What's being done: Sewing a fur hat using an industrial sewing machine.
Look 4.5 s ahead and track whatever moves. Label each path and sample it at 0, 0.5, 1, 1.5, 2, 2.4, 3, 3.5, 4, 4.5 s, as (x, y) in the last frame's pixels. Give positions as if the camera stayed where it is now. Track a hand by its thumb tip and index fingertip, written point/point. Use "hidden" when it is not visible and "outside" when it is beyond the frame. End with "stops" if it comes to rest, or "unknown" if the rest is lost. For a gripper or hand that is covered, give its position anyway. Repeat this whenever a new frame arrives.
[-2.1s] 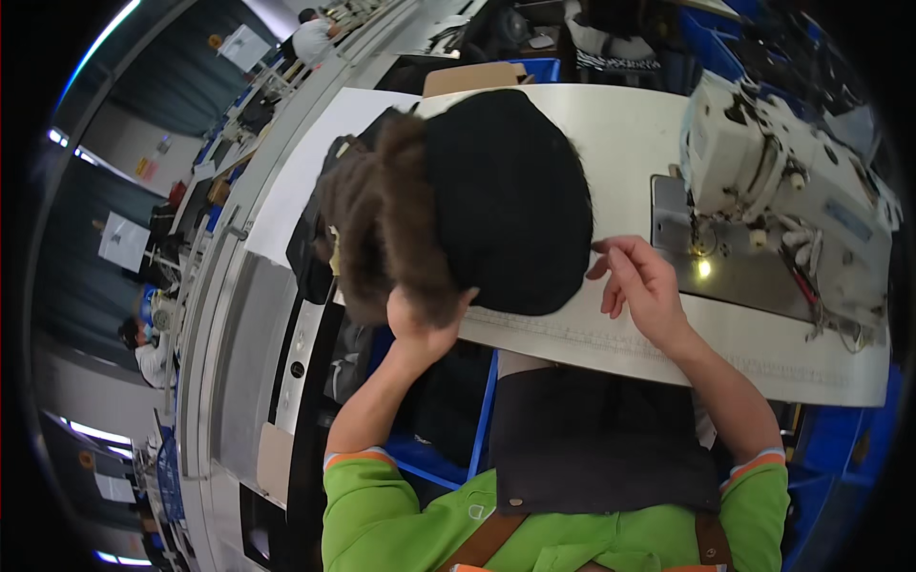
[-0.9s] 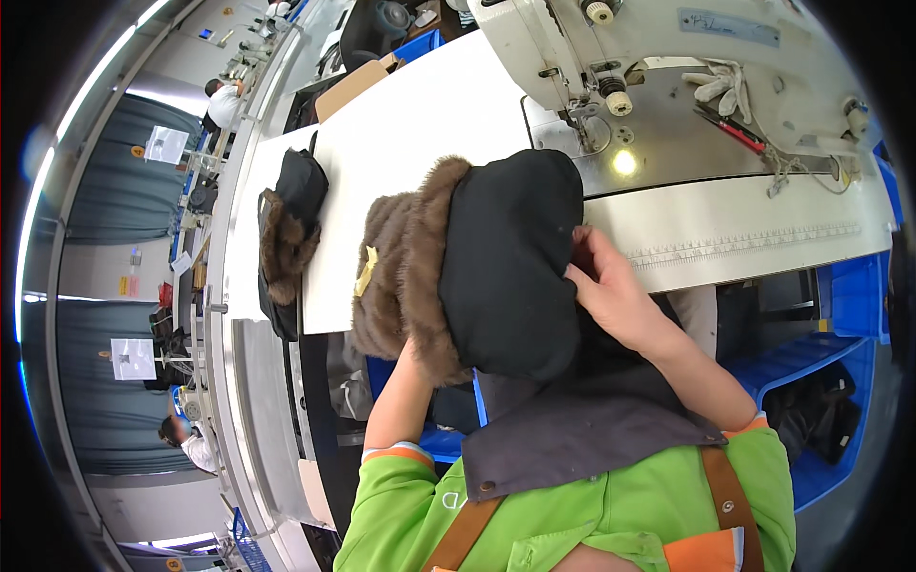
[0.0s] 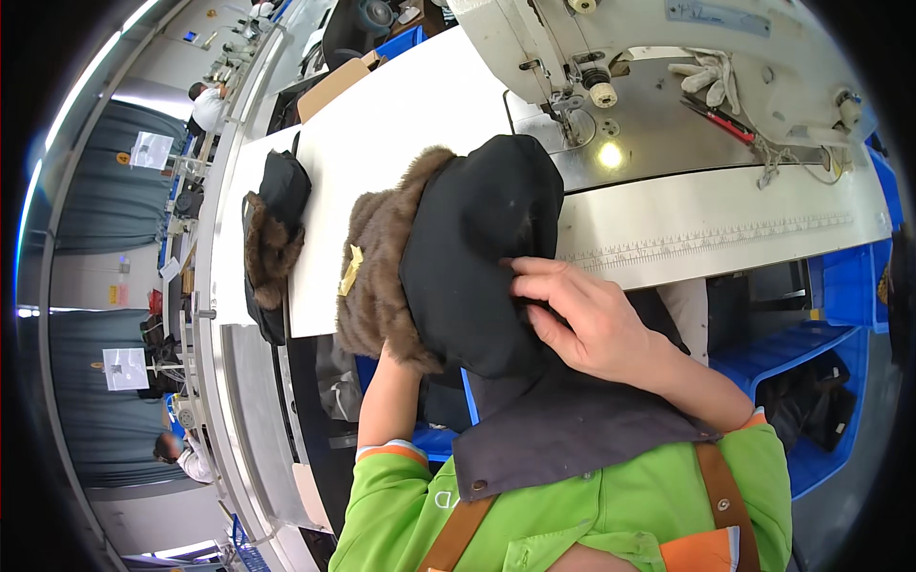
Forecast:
brown fur hat with black lining: (449, 260) (449, 265) (447, 264) (525, 228) (505, 259) (489, 284) (494, 295) (487, 304) (485, 325) (503, 346)
left hand: (438, 268)/(444, 242) (439, 271)/(440, 240) (463, 272)/(462, 233) (468, 238)/(471, 187) (499, 234)/(504, 194) (517, 306)/(527, 282) (531, 316)/(542, 300) (539, 319)/(538, 317) (492, 361)/(473, 309) (474, 350)/(457, 290)
right hand: (530, 312)/(525, 291) (519, 326)/(526, 310) (501, 333)/(523, 323) (773, 220)/(736, 235) (612, 253)/(592, 227) (577, 310)/(555, 275) (577, 339)/(556, 286) (580, 337)/(555, 298) (610, 335)/(594, 314) (625, 412)/(672, 394)

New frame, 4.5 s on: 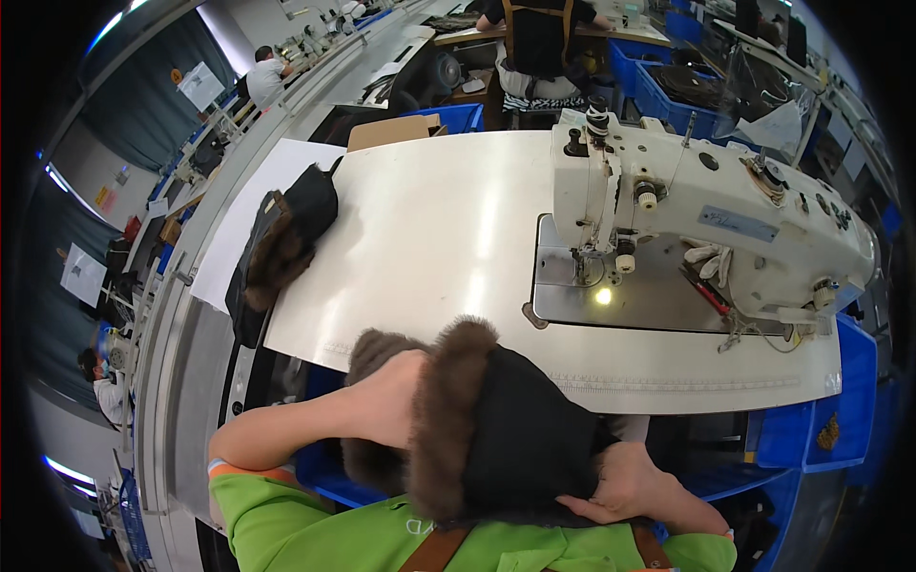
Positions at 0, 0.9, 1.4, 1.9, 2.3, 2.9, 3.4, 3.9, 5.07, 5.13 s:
brown fur hat with black lining: (479, 426) (482, 300) (479, 281) (481, 271) (496, 289) (494, 281) (494, 280) (498, 280) (479, 288) (482, 285)
left hand: (457, 422)/(459, 369) (468, 306)/(460, 283) (448, 265)/(444, 236) (568, 395)/(579, 372) (550, 395)/(540, 380) (552, 346)/(595, 322) (549, 350)/(593, 331) (544, 349)/(563, 341) (563, 332)/(563, 329) (564, 333)/(565, 329)
right hand: (563, 504)/(606, 498) (554, 367)/(553, 350) (517, 385)/(519, 355) (538, 377)/(534, 376) (581, 374)/(564, 365) (576, 375)/(568, 372) (567, 380)/(562, 377) (578, 363)/(587, 356) (577, 376)/(558, 375) (595, 364)/(580, 357)

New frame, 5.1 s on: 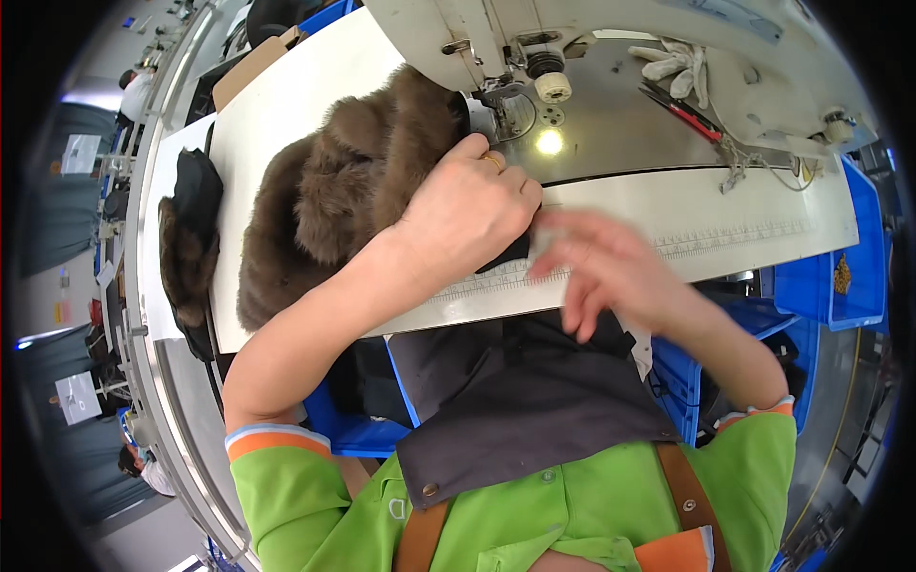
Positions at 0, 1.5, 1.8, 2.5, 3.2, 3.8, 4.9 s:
brown fur hat with black lining: (375, 190) (375, 162) (377, 157) (376, 162) (370, 160) (362, 129) (365, 179)
left hand: (504, 208)/(504, 203) (494, 243)/(506, 215) (477, 226)/(496, 186) (495, 237)/(515, 220) (492, 218)/(512, 185) (456, 172)/(460, 167) (449, 175)/(472, 162)
right hand: (555, 242)/(537, 231) (505, 174)/(492, 171) (509, 171)/(496, 168) (495, 174)/(480, 166) (497, 162)/(480, 148) (508, 204)/(511, 197) (512, 213)/(508, 200)

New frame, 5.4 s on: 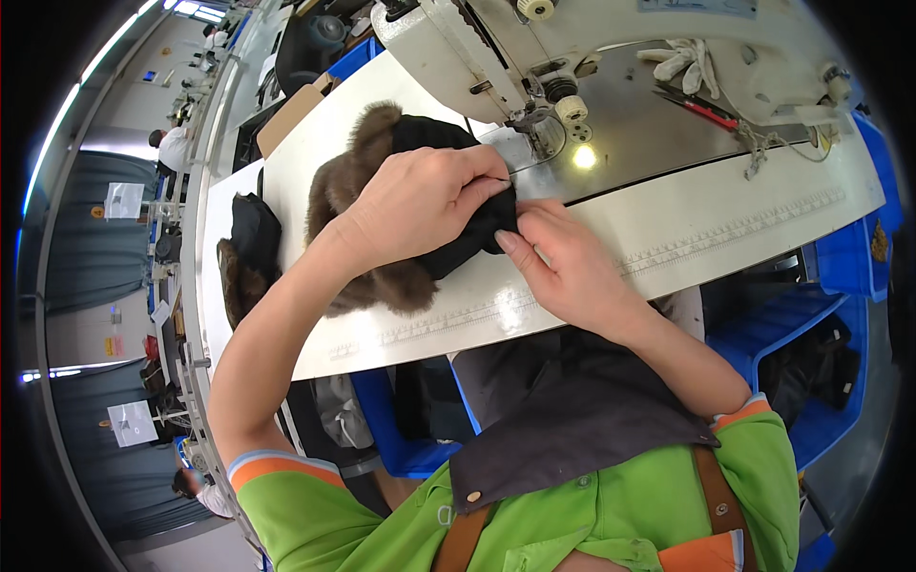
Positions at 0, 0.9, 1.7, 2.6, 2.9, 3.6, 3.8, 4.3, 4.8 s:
brown fur hat with black lining: (408, 214) (412, 248) (473, 259) (479, 280) (477, 288) (486, 290) (480, 291) (469, 293) (456, 292)
left hand: (494, 190)/(492, 180) (456, 241)/(480, 234) (565, 274)/(540, 263) (562, 231)/(569, 208) (553, 227)/(561, 203) (554, 203)/(552, 193) (559, 195)/(557, 195) (542, 196)/(551, 188) (486, 183)/(483, 177)
right hand: (504, 239)/(526, 241) (525, 260)/(519, 230) (598, 183)/(602, 206) (597, 213)/(602, 231) (604, 210)/(609, 217) (578, 269)/(591, 288) (592, 277)/(595, 272) (571, 254)/(571, 237) (571, 247)/(569, 234)

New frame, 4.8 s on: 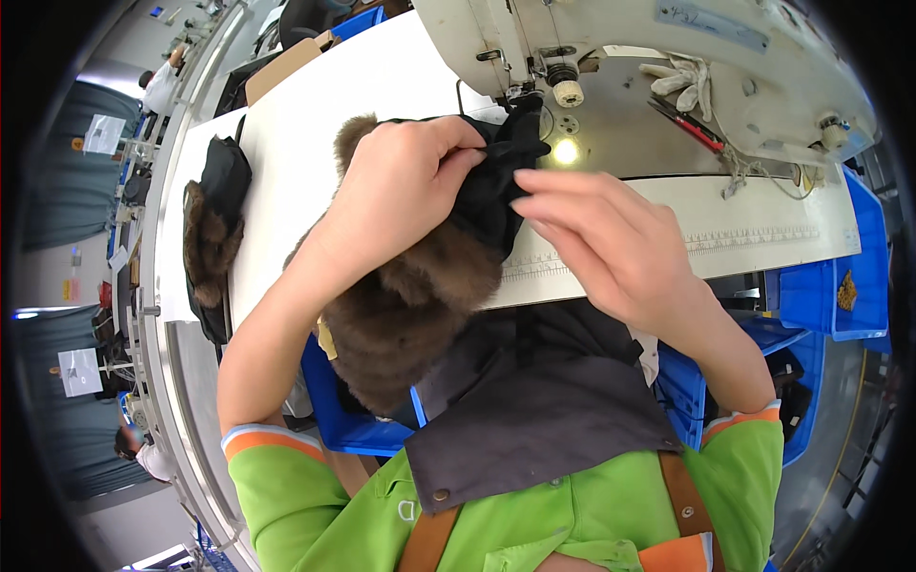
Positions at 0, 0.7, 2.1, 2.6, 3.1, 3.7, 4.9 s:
brown fur hat with black lining: (422, 257) (415, 268) (422, 282) (419, 286) (421, 288) (332, 287) (386, 186)
left hand: (471, 154)/(469, 149) (476, 189)/(482, 182) (476, 212)/(467, 204) (478, 214)/(472, 204) (495, 229)/(488, 222) (361, 197)/(363, 189) (521, 170)/(519, 154)
right hand: (547, 227)/(550, 211) (529, 262)/(527, 250) (543, 231)/(546, 211) (525, 223)/(532, 210) (550, 242)/(556, 233) (409, 235)/(414, 249) (561, 202)/(540, 182)

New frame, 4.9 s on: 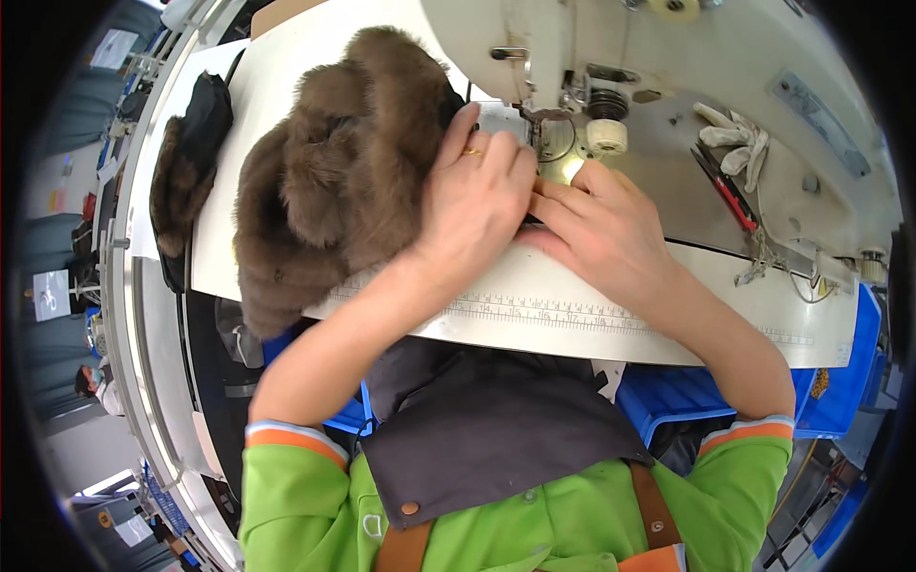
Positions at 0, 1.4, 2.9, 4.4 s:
brown fur hat with black lining: (358, 172) (369, 123) stops
right hand: (554, 230)/(536, 203) (557, 203)/(554, 196) (562, 223)/(553, 211) (577, 176)/(559, 153)

